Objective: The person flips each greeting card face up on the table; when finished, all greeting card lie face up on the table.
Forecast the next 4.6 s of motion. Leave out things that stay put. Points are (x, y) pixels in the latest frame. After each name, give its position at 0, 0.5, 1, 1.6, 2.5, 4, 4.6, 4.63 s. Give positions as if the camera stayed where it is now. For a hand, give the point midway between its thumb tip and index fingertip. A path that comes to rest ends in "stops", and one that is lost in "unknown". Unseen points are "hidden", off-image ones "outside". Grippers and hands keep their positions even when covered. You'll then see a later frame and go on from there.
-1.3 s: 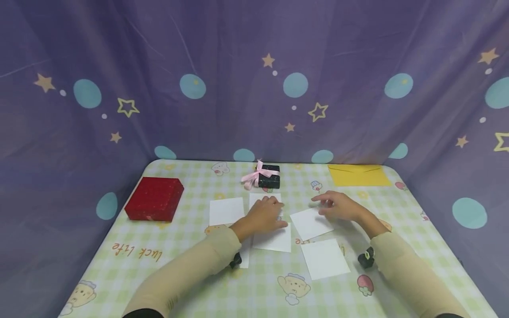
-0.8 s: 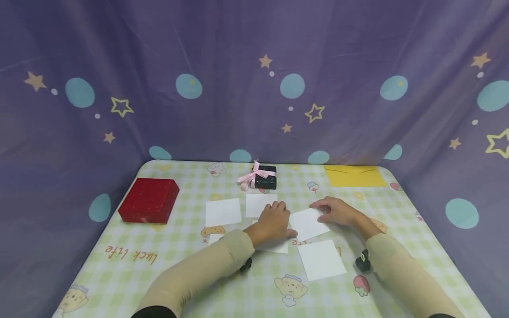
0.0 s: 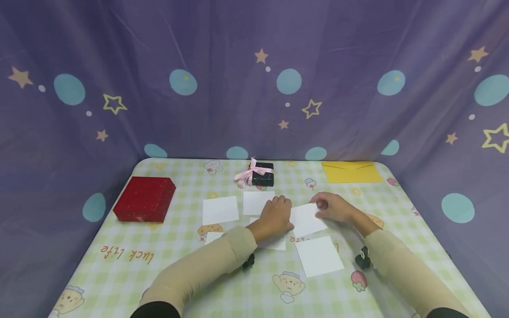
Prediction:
white greeting card with red calligraphy: (307, 220) (310, 196) (305, 186) (302, 195) stops
left hand: (286, 216) (294, 195) (292, 196) (284, 204) (288, 205) (291, 239) (298, 252) (298, 252)
right hand: (308, 209) (314, 190) (306, 186) (306, 193) (307, 193) (320, 227) (322, 242) (321, 242)

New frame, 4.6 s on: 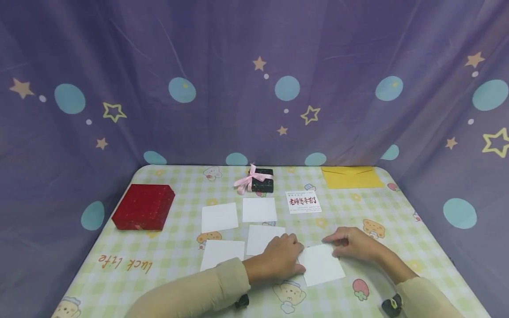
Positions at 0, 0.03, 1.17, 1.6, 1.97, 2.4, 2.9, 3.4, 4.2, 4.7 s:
white greeting card with red calligraphy: (321, 264) (321, 264) (321, 263) (321, 264) (321, 264) (323, 264) (316, 241) (315, 218) (311, 226) (312, 227)
left hand: (298, 259) (298, 259) (296, 262) (296, 261) (296, 260) (298, 260) (299, 236) (298, 226) (294, 239) (297, 238)
right hand: (322, 248) (322, 248) (323, 248) (323, 249) (325, 250) (322, 250) (326, 237) (319, 217) (314, 221) (316, 222)

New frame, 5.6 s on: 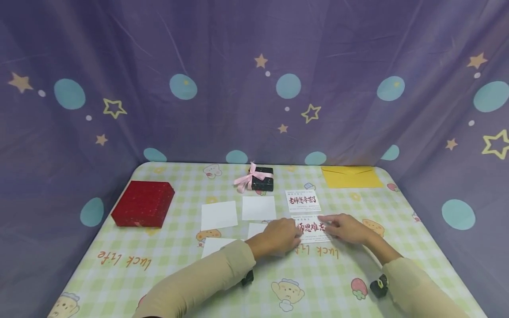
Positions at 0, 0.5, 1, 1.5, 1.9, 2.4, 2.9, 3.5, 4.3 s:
greeting card with plum blossoms: (258, 208) (258, 208) (258, 208) (258, 208) (260, 208) (259, 208) (260, 207) (262, 195) (265, 203)
left hand: (293, 241) (270, 215) (242, 202) (241, 207) (240, 206) (241, 205) (242, 203) (245, 192) (248, 210)
right hand: (315, 223) (302, 209) (278, 201) (266, 203) (266, 204) (265, 204) (266, 203) stops

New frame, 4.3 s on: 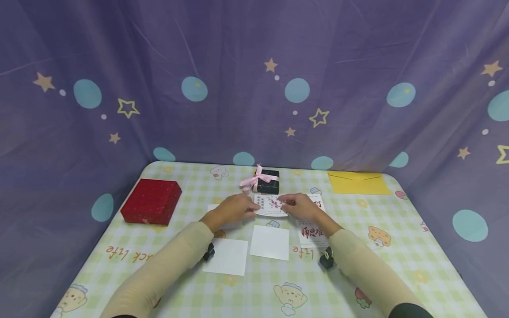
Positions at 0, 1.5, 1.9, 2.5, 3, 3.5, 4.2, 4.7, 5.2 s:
greeting card with sunflowers: (270, 242) (270, 242) (270, 242) (270, 242) (270, 242) (270, 241) (277, 221) (276, 226) (275, 231)
left hand: (253, 212) (252, 214) (252, 224) (251, 235) (251, 236) (253, 234) (258, 224) (256, 235) (256, 239)
right hand: (274, 202) (273, 203) (273, 214) (277, 236) (277, 237) (278, 236) (284, 220) (284, 230) (280, 233)

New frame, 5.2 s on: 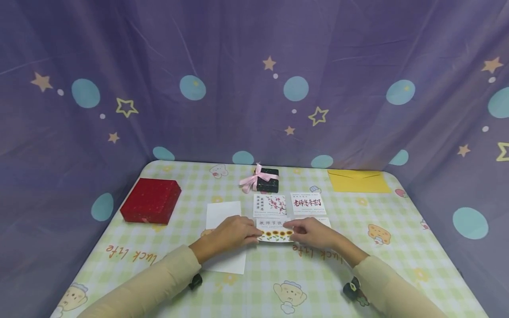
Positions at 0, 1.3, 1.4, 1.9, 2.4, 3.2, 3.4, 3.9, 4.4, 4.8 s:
white greeting card with red calligraphy: (221, 212) (221, 212) (221, 212) (221, 212) (221, 212) (225, 214) (225, 213) (226, 213) (223, 198) (229, 190)
left hand: (255, 238) (253, 245) (253, 244) (233, 220) (201, 212) (203, 212) (203, 212) (204, 210) (201, 200) (205, 199)
right hand: (280, 232) (280, 238) (280, 237) (266, 220) (239, 206) (230, 208) (231, 208) (231, 207) (232, 195) (234, 196)

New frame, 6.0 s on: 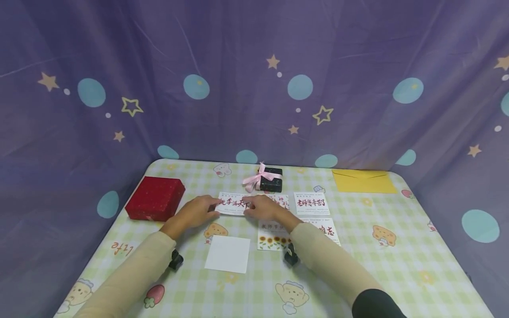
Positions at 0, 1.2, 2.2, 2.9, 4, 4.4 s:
white greeting card: (227, 254) (227, 254) (227, 254) (227, 254) (228, 252) (230, 238)
left hand: (214, 208) (215, 210) (212, 243) (210, 249) (213, 244) (214, 229)
right hand: (239, 210) (237, 208) (236, 236) (237, 248) (239, 246) (237, 234)

